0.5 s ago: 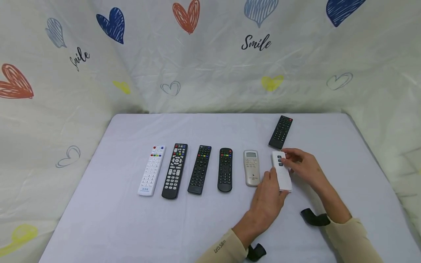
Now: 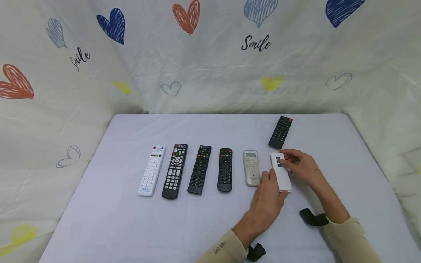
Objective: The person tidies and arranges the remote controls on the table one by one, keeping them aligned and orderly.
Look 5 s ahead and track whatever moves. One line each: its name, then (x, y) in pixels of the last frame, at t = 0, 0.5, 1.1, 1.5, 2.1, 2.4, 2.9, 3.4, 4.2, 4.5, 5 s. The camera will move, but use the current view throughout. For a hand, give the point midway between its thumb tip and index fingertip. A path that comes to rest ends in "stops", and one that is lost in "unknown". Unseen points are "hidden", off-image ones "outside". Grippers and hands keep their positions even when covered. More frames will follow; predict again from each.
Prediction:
left hand: (287, 180) (287, 181) (287, 174) (287, 165) (284, 154) (282, 151) (281, 147) (280, 145) stops
right hand: (287, 157) (287, 156) (291, 152) (297, 146) (301, 139) (299, 136) (298, 131) (297, 128) (297, 127) (296, 124) (294, 123)

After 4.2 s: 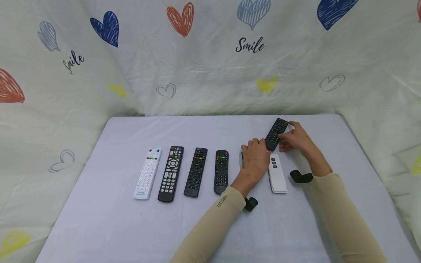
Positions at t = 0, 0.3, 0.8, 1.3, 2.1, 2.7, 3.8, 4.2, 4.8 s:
short black rectangular remote: (276, 134) (276, 134) (276, 134) (275, 135) (275, 134) (278, 133) (293, 144) (297, 150) (303, 161)
left hand: (273, 147) (272, 148) (272, 146) (272, 145) (274, 144) (278, 144) (298, 155) (304, 161) (310, 172)
right hand: (292, 128) (291, 125) (289, 124) (289, 125) (289, 124) (291, 120) (301, 128) (304, 133) (307, 143)

